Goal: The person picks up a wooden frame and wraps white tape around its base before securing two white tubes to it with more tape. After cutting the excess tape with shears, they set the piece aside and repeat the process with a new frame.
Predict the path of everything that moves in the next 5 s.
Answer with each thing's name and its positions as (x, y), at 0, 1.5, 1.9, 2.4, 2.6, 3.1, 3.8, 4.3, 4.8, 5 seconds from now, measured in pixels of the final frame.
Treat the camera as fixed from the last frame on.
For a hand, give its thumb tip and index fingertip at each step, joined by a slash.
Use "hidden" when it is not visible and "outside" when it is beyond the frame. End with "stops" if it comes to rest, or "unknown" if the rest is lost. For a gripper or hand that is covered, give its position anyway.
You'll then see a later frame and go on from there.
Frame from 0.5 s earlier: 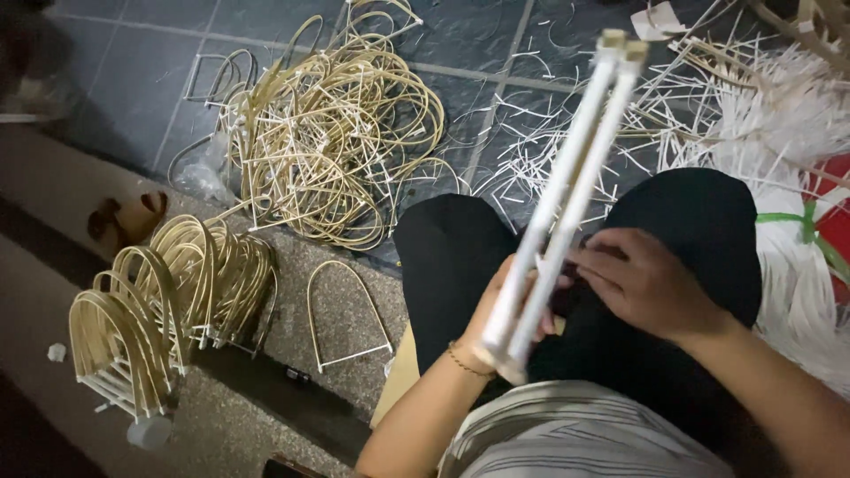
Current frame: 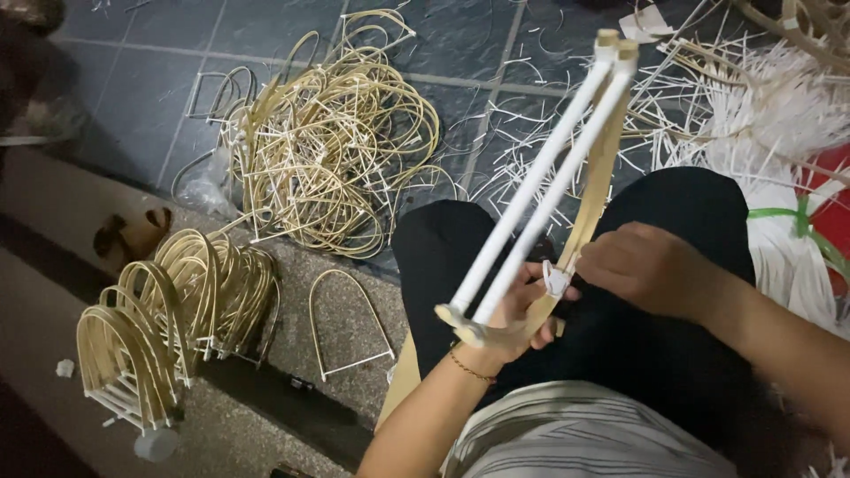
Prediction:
pair of curved wooden frames with white crossbars: (545, 206) (621, 237) (578, 230) (548, 251) (538, 270) (508, 221) (480, 238) (493, 241) (494, 241) (516, 254)
white tape strip: (558, 278) (569, 269) hidden hidden hidden (560, 283) (580, 258) (580, 273) (602, 251) (604, 278)
left hand: (546, 277)/(556, 278) (558, 267)/(575, 272) (541, 259)/(566, 254) (542, 265)/(561, 271) (547, 269)/(564, 271) (554, 283)/(567, 292) (545, 270)/(562, 297) (559, 273)/(583, 289) (561, 270)/(584, 287) (582, 279)/(604, 298)
right hand: (600, 276)/(582, 265) (585, 239)/(581, 241) (581, 274)/(577, 266) (572, 308)/(566, 289) (569, 313)/(559, 298) (595, 278)/(569, 264) (633, 245)/(643, 229) (607, 259)/(616, 273) (646, 259)/(647, 255) (611, 260)/(613, 270)

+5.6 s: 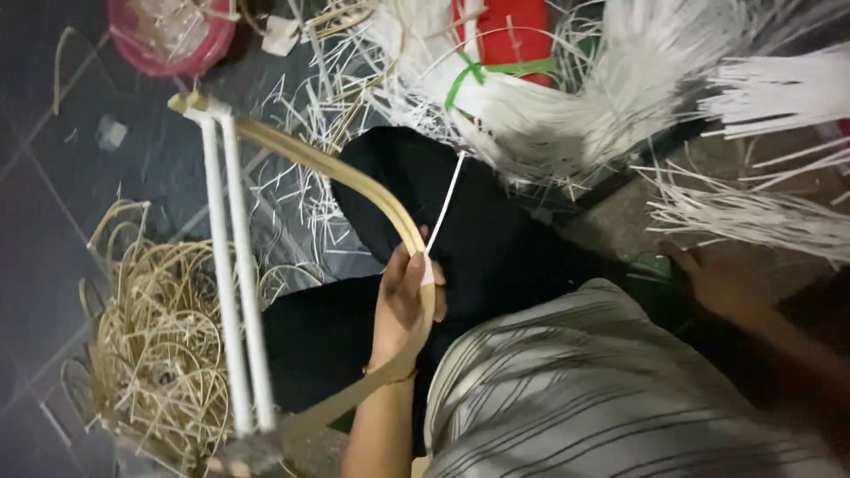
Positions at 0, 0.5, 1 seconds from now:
pair of curved wooden frames with white crossbars: (319, 279) (334, 260) (313, 242)
dark shears with green handles: (647, 274) (597, 267) (529, 259)
left hand: (414, 254)/(425, 233) (417, 265)/(432, 252) (419, 264)/(436, 253)
right hand: (672, 288)/(663, 245) (648, 260)/(645, 231) (538, 294)/(537, 231)

